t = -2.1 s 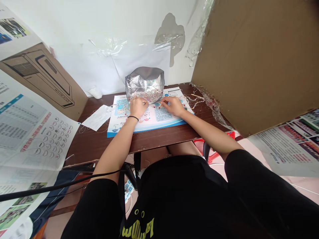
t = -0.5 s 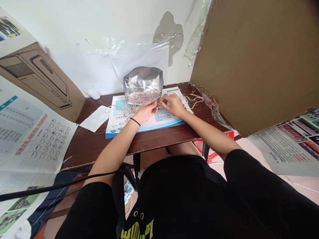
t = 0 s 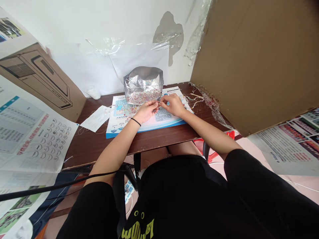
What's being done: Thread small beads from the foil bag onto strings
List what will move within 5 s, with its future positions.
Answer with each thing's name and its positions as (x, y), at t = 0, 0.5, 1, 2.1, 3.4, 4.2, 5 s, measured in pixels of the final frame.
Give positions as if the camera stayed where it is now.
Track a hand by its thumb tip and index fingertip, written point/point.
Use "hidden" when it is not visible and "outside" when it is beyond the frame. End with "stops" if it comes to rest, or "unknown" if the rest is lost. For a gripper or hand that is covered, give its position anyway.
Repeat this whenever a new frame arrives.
thin string with small beads: (159, 104) (159, 104) (159, 104) (159, 104) (158, 106) (156, 104) (151, 104)
right hand: (161, 103)/(161, 104) (161, 103)/(161, 104) (162, 102)/(161, 104) (161, 102)/(161, 104) (161, 103)/(159, 104) (172, 96)/(170, 96) (171, 98)/(168, 97)

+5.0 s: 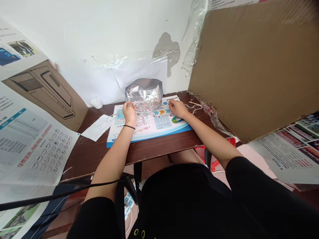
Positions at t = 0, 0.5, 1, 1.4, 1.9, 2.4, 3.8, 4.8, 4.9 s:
thin string with small beads: (152, 112) (157, 111) (156, 115) (155, 114) (156, 114) (155, 115) (158, 115) stops
left hand: (130, 103)/(132, 104) (143, 105)/(143, 107) (157, 111)/(155, 115) (152, 110)/(153, 114) (147, 111)/(149, 114) (148, 115)/(148, 116) (156, 114)/(156, 112) stops
right hand: (171, 106)/(168, 105) (174, 106)/(171, 108) (156, 114)/(154, 111) (158, 110)/(157, 113) (160, 111)/(158, 114) (160, 112)/(158, 114) (161, 112)/(161, 115) (159, 113)/(159, 115) (159, 113)/(158, 114)

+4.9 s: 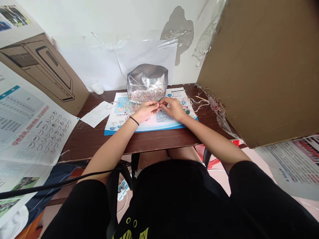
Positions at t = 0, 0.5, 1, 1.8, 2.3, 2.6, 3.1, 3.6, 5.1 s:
thin string with small beads: (159, 108) (158, 107) (153, 105) (155, 105) (161, 108) (158, 110) (158, 107) (156, 108) (155, 108)
left hand: (159, 105)/(160, 104) (153, 99)/(153, 102) (134, 94)/(134, 96) (135, 92)/(133, 93) (158, 103)/(157, 106) (160, 105)/(159, 106) (158, 105)/(157, 110) (142, 97)/(143, 100) (133, 84)/(133, 84)
right hand: (161, 105)/(160, 106) (163, 104)/(162, 105) (173, 100)/(171, 100) (176, 96)/(173, 96) (169, 98)/(166, 94) (156, 109)/(154, 104) (160, 106)/(158, 109) (161, 105)/(160, 108) (158, 109)/(158, 110)

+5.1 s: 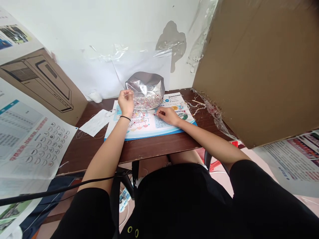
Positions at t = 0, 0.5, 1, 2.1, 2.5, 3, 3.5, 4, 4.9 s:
thin string with small beads: (154, 114) (153, 115) (154, 114) (160, 111) (160, 110) (160, 110) (160, 110) (159, 111) (155, 111)
left hand: (131, 92)/(131, 92) (145, 110)/(146, 111) unknown
right hand: (157, 115)/(157, 116) (158, 116)/(157, 117) (157, 114)/(157, 115) (162, 107)/(161, 109) (162, 107)/(161, 109) (162, 108)/(161, 110) (162, 108)/(161, 111) (160, 110)/(158, 111) (176, 103)/(172, 105)

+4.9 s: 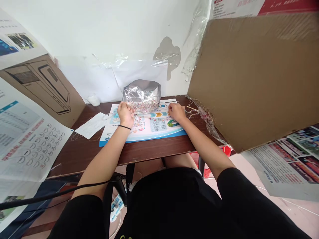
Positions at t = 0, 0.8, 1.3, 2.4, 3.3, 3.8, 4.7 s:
left hand: (124, 100)/(125, 105) (153, 113)/(152, 118) (143, 110)/(141, 113) (156, 115)/(156, 114) stops
right hand: (171, 109)/(168, 110) (153, 116)/(152, 114) (159, 114)/(158, 116) stops

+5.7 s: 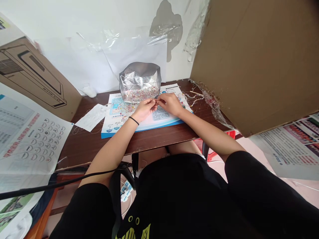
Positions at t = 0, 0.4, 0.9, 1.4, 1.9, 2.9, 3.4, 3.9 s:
left hand: (156, 101)/(158, 102) (157, 101)/(157, 104) (141, 91)/(142, 94) unknown
right hand: (159, 102)/(157, 103) (159, 103)/(155, 103) (165, 98)/(162, 99) (171, 96)/(168, 98) (171, 97)/(168, 97) (157, 101)/(158, 104) (157, 101)/(159, 104) (159, 100)/(160, 102)

